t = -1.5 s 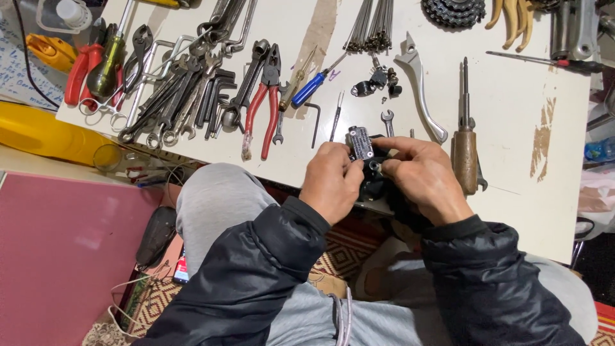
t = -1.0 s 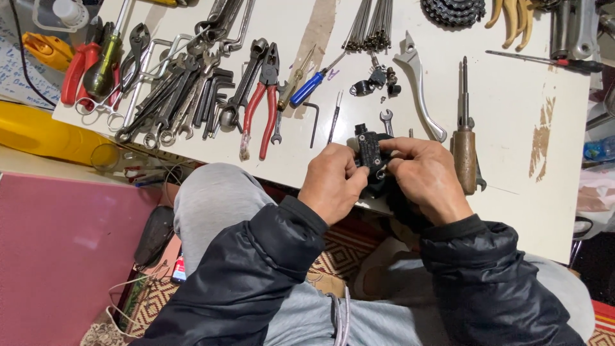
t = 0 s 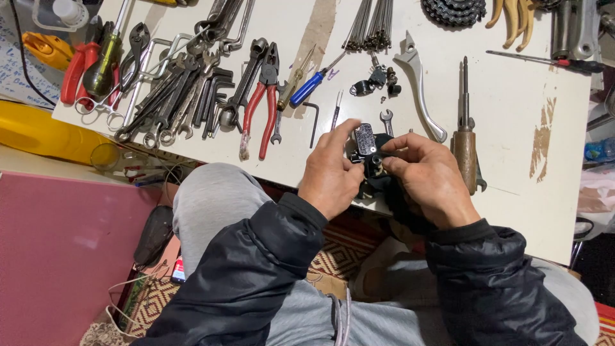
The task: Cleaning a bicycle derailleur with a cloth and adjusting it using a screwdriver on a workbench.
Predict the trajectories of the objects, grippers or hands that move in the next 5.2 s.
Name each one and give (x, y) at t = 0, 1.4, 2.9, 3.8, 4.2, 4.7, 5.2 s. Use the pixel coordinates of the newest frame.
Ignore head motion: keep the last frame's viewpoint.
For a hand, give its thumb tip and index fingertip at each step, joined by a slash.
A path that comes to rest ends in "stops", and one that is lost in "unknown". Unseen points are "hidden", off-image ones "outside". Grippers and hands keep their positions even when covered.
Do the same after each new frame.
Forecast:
black metal bike component with rectangular cap: (366, 150) (370, 155) (385, 159) (394, 166) (394, 166) (386, 153) (391, 155)
black and tan cloth: (396, 195) (396, 178) (413, 194) (418, 195) (406, 210) (403, 207) (406, 212)
left hand: (357, 166)/(355, 127) (353, 165)/(379, 138) (380, 177)/(392, 127) (387, 187)/(403, 132) (390, 191)/(399, 132) (398, 186)/(387, 128) (398, 172)/(386, 138)
right hand: (385, 164)/(382, 152) (417, 168)/(402, 170) (419, 188)/(412, 150) (423, 193)/(417, 152) (420, 187)/(410, 155) (425, 188)/(414, 149) (423, 181)/(422, 147)

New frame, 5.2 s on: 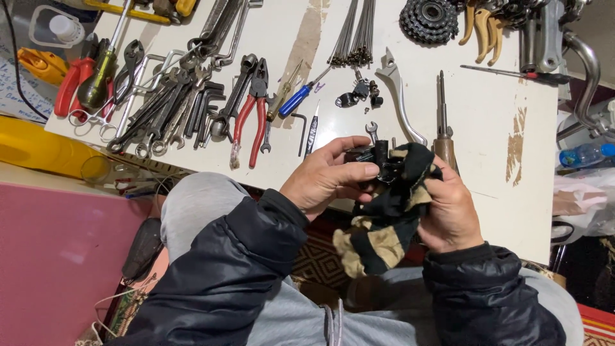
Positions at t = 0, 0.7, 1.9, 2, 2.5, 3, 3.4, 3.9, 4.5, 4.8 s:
black metal bike component with rectangular cap: (373, 159) (367, 155) (379, 163) (378, 157) (361, 119) (365, 99) (336, 90) (320, 71) (318, 66) (320, 71)
black and tan cloth: (388, 211) (385, 202) (384, 207) (388, 205) (447, 194) (488, 161) (515, 138) stops
wooden-handled screwdriver: (443, 141) (443, 141) (443, 141) (443, 141) (443, 141) (443, 141) (443, 141) (479, 101) (410, 145) (406, 146)
left hand: (379, 174)/(368, 143) (377, 160)/(362, 148) (383, 185)/(369, 144) (378, 172)/(367, 141) (340, 122)/(371, 107) (354, 88)/(374, 71) (327, 56)/(341, 71) (322, 36)/(327, 56) (323, 23)/(327, 34) (330, 32)/(330, 32)
right hand: (403, 183)/(401, 151) (401, 179)/(398, 139) (417, 155)/(406, 147) (418, 158)/(407, 149) (478, 158)/(475, 131) unknown

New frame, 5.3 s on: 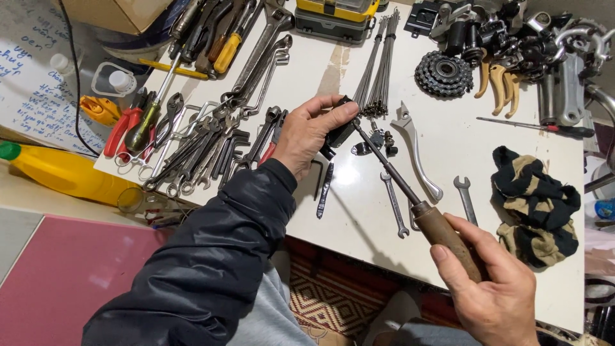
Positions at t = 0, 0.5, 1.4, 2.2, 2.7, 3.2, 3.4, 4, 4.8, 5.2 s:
black metal bike component with rectangular cap: (340, 131) (342, 139) (340, 144) (331, 131) (335, 134) stops
wooden-handled screwdriver: (422, 210) (425, 224) (428, 219) (411, 228) (406, 229) (407, 230) (405, 232) (400, 237) (407, 229) (411, 223)
left hand: (353, 110)/(347, 98) (354, 116)/(356, 114) (352, 117)/(354, 116) (331, 95)/(345, 101) (338, 100)/(349, 102) (343, 102)/(352, 101) (345, 106)/(353, 103) stops
right hand: (438, 251)/(449, 219) (459, 251)/(431, 226) (437, 251)/(447, 220) (423, 257)/(429, 228) (421, 258)/(426, 229) (422, 258)/(424, 231) (435, 248)/(409, 240) (411, 261)/(402, 237) (439, 248)/(409, 251) (426, 250)/(434, 221)

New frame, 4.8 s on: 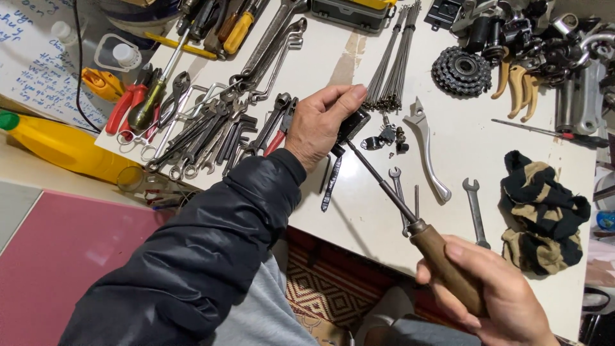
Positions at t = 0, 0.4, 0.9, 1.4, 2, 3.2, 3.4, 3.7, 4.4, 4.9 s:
wooden-handled screwdriver: (417, 227) (422, 221) (429, 216) (434, 210) (424, 219) (423, 221) stops
right hand: (448, 249)/(416, 249) (435, 250)/(444, 220) (459, 248)/(471, 220) (470, 237)/(476, 222) (445, 248)/(443, 230) (435, 253)/(445, 225) (464, 238)/(435, 227) (436, 252)/(445, 225) (437, 247)/(440, 224) (431, 252)/(439, 226)

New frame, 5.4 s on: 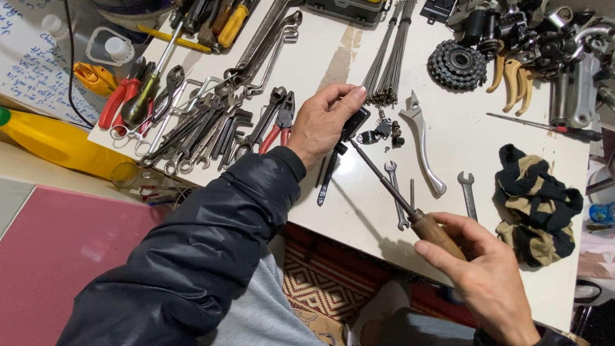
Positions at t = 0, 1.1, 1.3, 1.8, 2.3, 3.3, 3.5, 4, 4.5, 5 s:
wooden-handled screwdriver: (416, 218) (420, 222) (422, 219) (419, 216) (421, 217) (444, 211) (441, 205) (437, 206) stops
left hand: (361, 93)/(364, 97) (363, 94)/(368, 101) (362, 93)/(366, 100) (360, 92)/(364, 98) (363, 93)/(366, 100) (360, 90)/(364, 97) (367, 99)/(367, 104) (372, 106)/(368, 106) stops
right hand: (421, 244)/(426, 218) (452, 231)/(421, 227) (442, 248)/(436, 220) (436, 250)/(437, 218) (439, 248)/(438, 221) (460, 235)/(457, 215) (461, 231)/(457, 212) (456, 231)/(450, 214) (454, 233)/(449, 214) (439, 240)/(450, 210)

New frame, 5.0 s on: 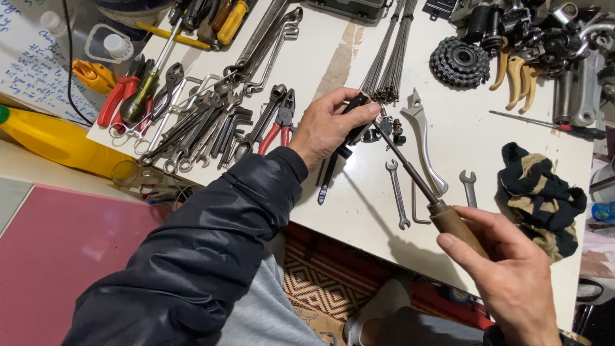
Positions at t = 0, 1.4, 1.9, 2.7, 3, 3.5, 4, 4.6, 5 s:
left hand: (375, 109)/(373, 104) (375, 107)/(371, 121) (375, 112)/(365, 97) (379, 122)/(366, 100) (381, 121)/(365, 99) (382, 121)/(363, 98) (384, 130)/(365, 98) (382, 137)/(375, 103) (383, 140)/(372, 100)
right hand: (442, 240)/(453, 210) (439, 236)/(459, 209) (443, 241)/(451, 212) (449, 241)/(451, 218) (475, 229)/(459, 213) (470, 231)/(452, 216) (470, 230)/(453, 217) (465, 236)/(453, 224) (470, 232)/(448, 226)

